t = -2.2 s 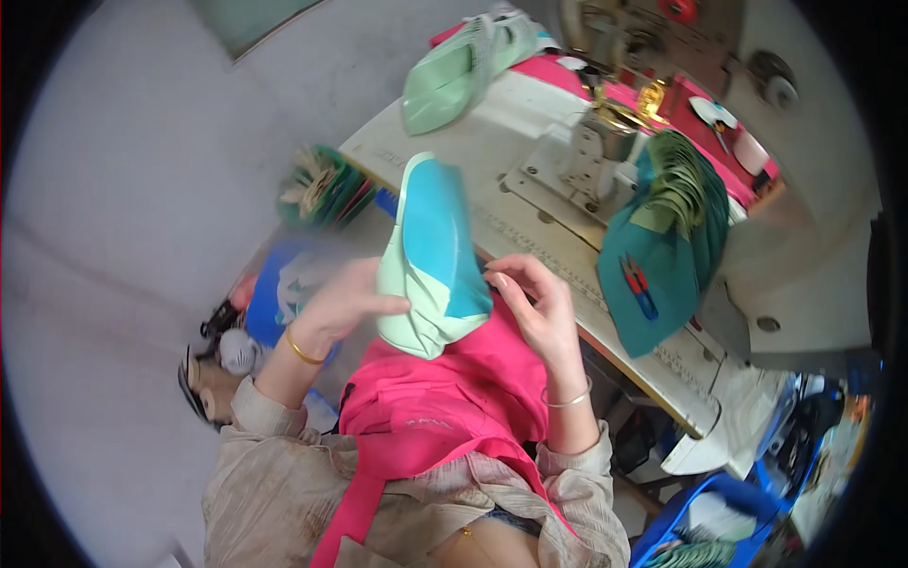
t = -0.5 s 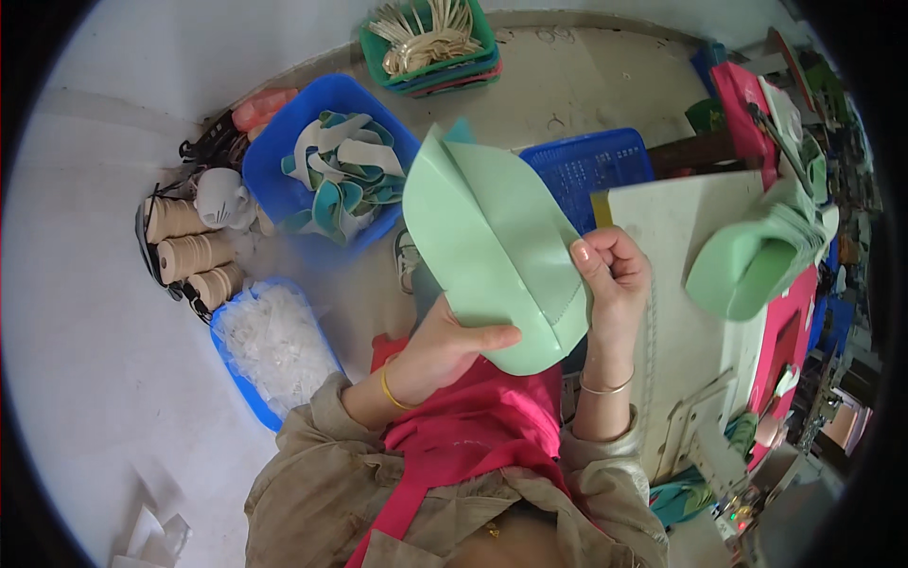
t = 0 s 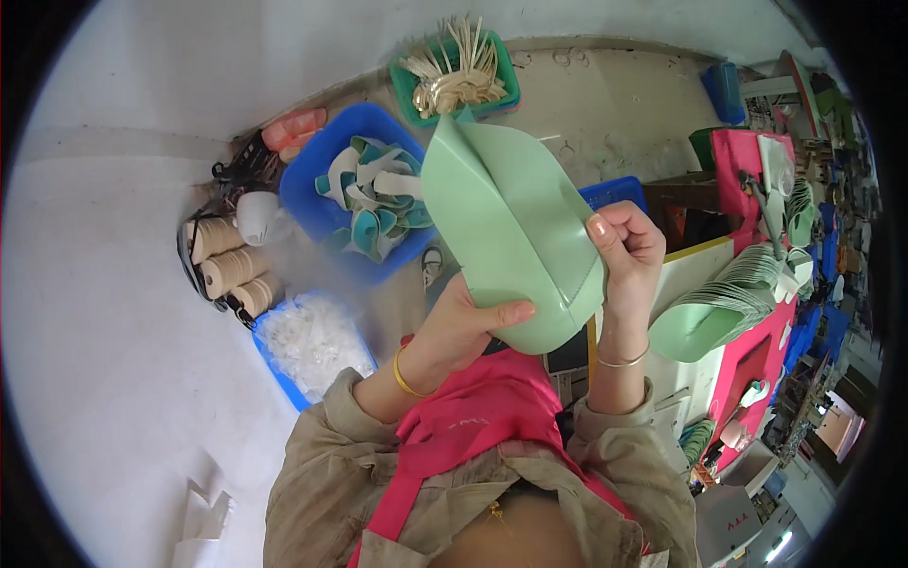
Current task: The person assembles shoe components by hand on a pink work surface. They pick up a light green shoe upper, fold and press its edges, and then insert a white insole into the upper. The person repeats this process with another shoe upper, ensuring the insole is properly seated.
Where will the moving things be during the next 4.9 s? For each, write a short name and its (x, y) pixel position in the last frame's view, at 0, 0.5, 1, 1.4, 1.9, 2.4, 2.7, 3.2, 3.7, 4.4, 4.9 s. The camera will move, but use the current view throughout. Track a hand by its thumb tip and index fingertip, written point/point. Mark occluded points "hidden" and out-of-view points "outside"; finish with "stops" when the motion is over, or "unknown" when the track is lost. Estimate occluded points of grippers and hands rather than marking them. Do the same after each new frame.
light green shoe upper with teal lining: (514, 234) (578, 132) (757, 174) (806, 195) (791, 106) (787, 79) (806, 97) (825, 99) (813, 72) hidden (840, 153)
left hand: (528, 312)/(534, 261) (589, 248)/(602, 183) (760, 170)/(747, 147) (818, 209)/(808, 186) (788, 87)/(784, 97) (789, 65)/(784, 69) (805, 83)/(802, 87) (822, 90)/(819, 96) unknown
right hand: (589, 220)/(592, 225) (686, 134)/(683, 140) (792, 221)/(790, 223) (816, 254)/(812, 259) (807, 153)/(804, 157) (801, 123)/(798, 128) (811, 129)/(804, 118) (832, 121)/(824, 113) (815, 81)/(813, 77) (843, 129)/(838, 128) (843, 166)/(837, 160)

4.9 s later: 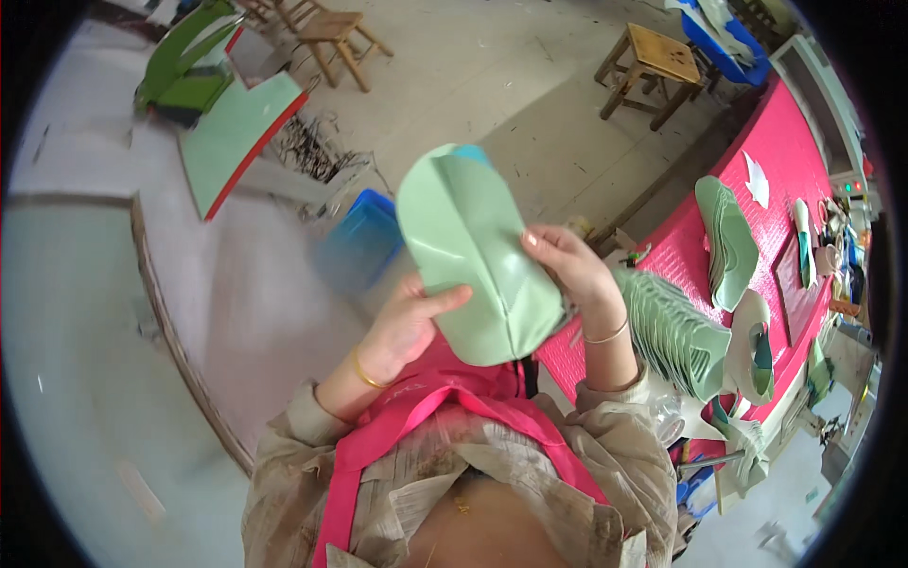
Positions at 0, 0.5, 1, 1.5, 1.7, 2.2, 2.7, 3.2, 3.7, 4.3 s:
light green shoe upper with teal lining: (475, 253) (521, 122) (674, 73) (767, 135) (782, 153) (789, 178) (791, 177) (785, 178) stops
left hand: (465, 293)/(474, 267) (503, 106)/(518, 106) (676, 38)/(680, 46) (681, 66)/(680, 71) (678, 93)/(676, 96) (642, 106)/(640, 109) (668, 113)/(664, 116) (702, 120)/(699, 124) (751, 102)/(747, 107) (829, 196)/(835, 199)
right hand: (520, 232)/(500, 240) (565, 117)/(542, 122) (700, 59)/(689, 58) (779, 114)/(777, 115) (795, 133)/(793, 135) (795, 164)/(797, 168) (796, 160)/(797, 163) (794, 164)/(791, 162) (794, 171)/(794, 170) (754, 125)/(761, 126)

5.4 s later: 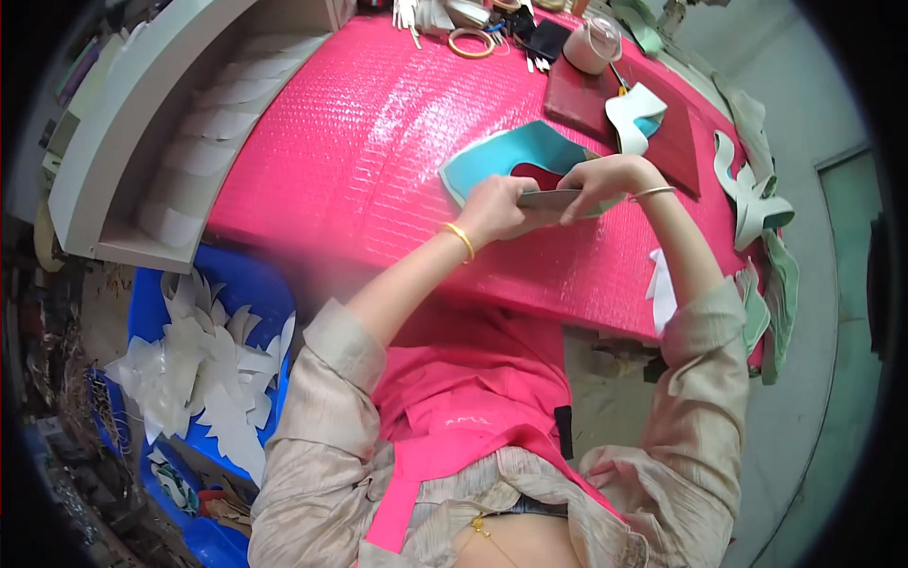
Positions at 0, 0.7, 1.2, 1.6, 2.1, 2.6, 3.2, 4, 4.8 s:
light green shoe upper with teal lining: (528, 170) (490, 170) (484, 167) (466, 175) (463, 177) (465, 183) (468, 188) (478, 181) (566, 165)
left hand: (538, 213)/(533, 201) (482, 227)/(490, 218) (496, 221)/(496, 214) (498, 202)/(489, 198) (493, 204)/(490, 194) (509, 238)/(511, 212) (535, 234)/(534, 208) (560, 222)/(556, 195) (544, 213)/(545, 209)
right hand: (565, 220)/(567, 208) (539, 216)/(526, 208) (536, 206)/(526, 200) (520, 200)/(516, 190) (515, 202)/(516, 193) (523, 202)/(508, 190) (546, 194)/(549, 187) (555, 173)/(551, 163) (575, 206)/(566, 176)

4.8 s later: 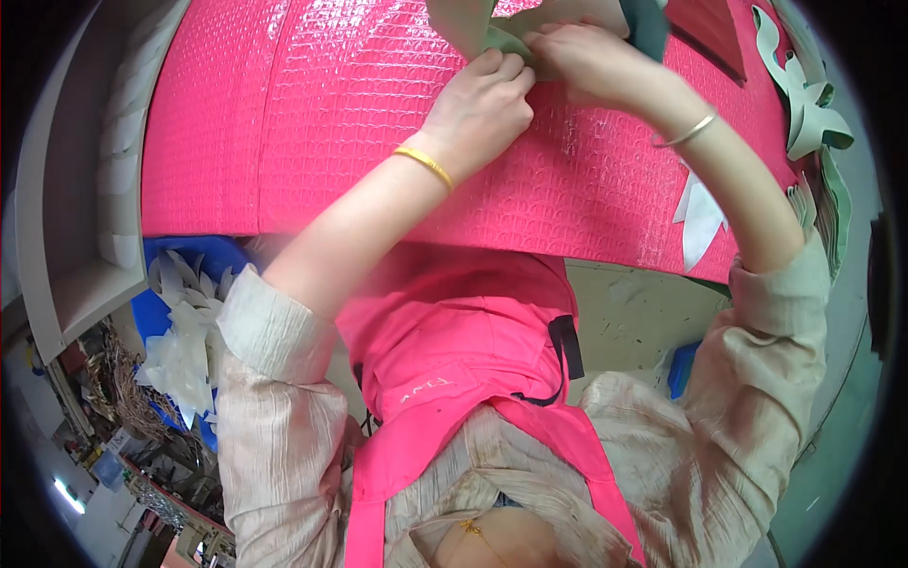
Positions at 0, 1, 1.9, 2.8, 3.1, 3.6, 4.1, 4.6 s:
light green shoe upper with teal lining: (539, 28) (567, 15) (459, 66) (452, 74) (436, 92) (449, 92) (444, 87) (454, 82)
left hand: (505, 103)/(506, 97) (525, 95)/(522, 89) (427, 186)/(437, 162) (429, 204)/(432, 169) (446, 204)/(443, 160) (468, 194)/(464, 149) (485, 182)/(472, 138) (502, 177)/(485, 130)
right hand: (557, 85)/(537, 43) (583, 54)/(560, 35) (456, 126)/(459, 106) (475, 123)/(452, 98) (459, 130)/(441, 100) (465, 111)/(454, 99) (486, 112)/(465, 93) (498, 106)/(475, 88)

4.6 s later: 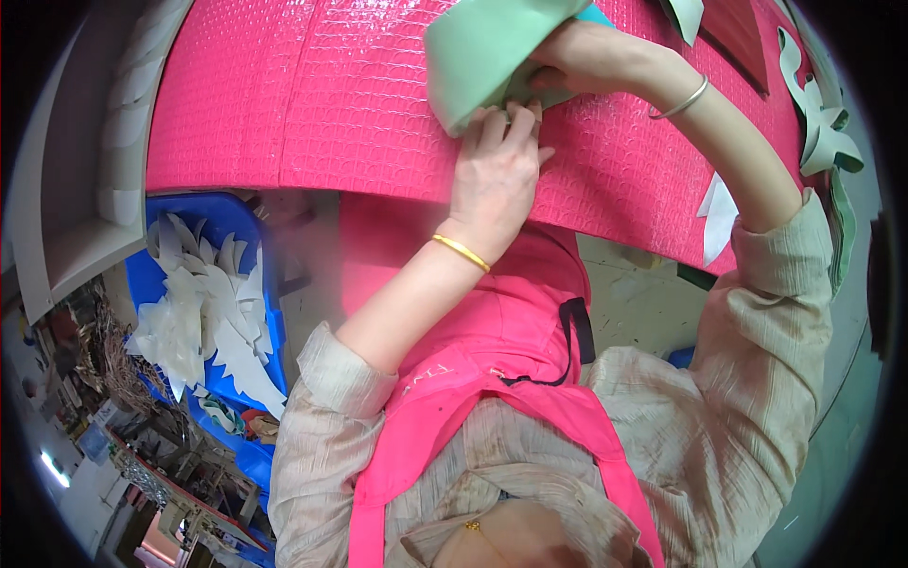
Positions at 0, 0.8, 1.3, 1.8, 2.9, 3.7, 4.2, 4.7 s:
light green shoe upper with teal lining: (505, 54) (506, 52) (516, 48) (489, 50) (560, 80) (542, 81) (546, 89) (549, 82)
left hand: (544, 153)/(534, 103) (569, 141)/(550, 90) (590, 145)/(557, 86) (445, 160)/(443, 126) (543, 212)/(548, 161) (522, 217)/(528, 177) (535, 203)/(529, 156) (558, 204)/(553, 165)
right hand: (545, 85)/(523, 64) (551, 69)/(526, 47) (550, 72)/(524, 46) (503, 165)/(482, 102) (628, 194)/(628, 178) (553, 149)/(550, 134) (565, 136)/(569, 123) (588, 157)/(571, 116)

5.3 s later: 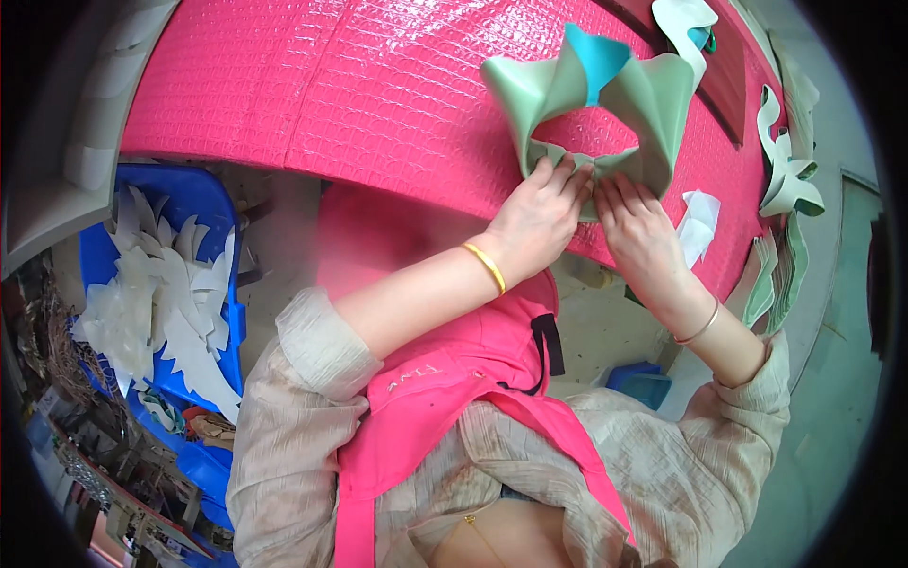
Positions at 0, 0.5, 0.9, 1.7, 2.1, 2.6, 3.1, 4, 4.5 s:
light green shoe upper with teal lining: (590, 114) (642, 121) (627, 154) (563, 104) (569, 122) (562, 110) (505, 58) (534, 160) (544, 130)
left hand: (566, 217)/(582, 179) (574, 212)/(563, 198) (568, 210)/(575, 183) (561, 3)/outside outside/(508, 0) (567, 10)/(519, 6) (612, 124)/(596, 86) (482, 153)/(477, 147) (479, 105)/(480, 73)
right hand: (617, 227)/(609, 186) (617, 234)/(605, 192) (607, 224)/(601, 175) (590, 171)/(589, 149) (616, 150)/(609, 129) (599, 169)/(592, 152) (523, 117)/(515, 88) (591, 140)/(586, 131) (593, 102)/(585, 78)

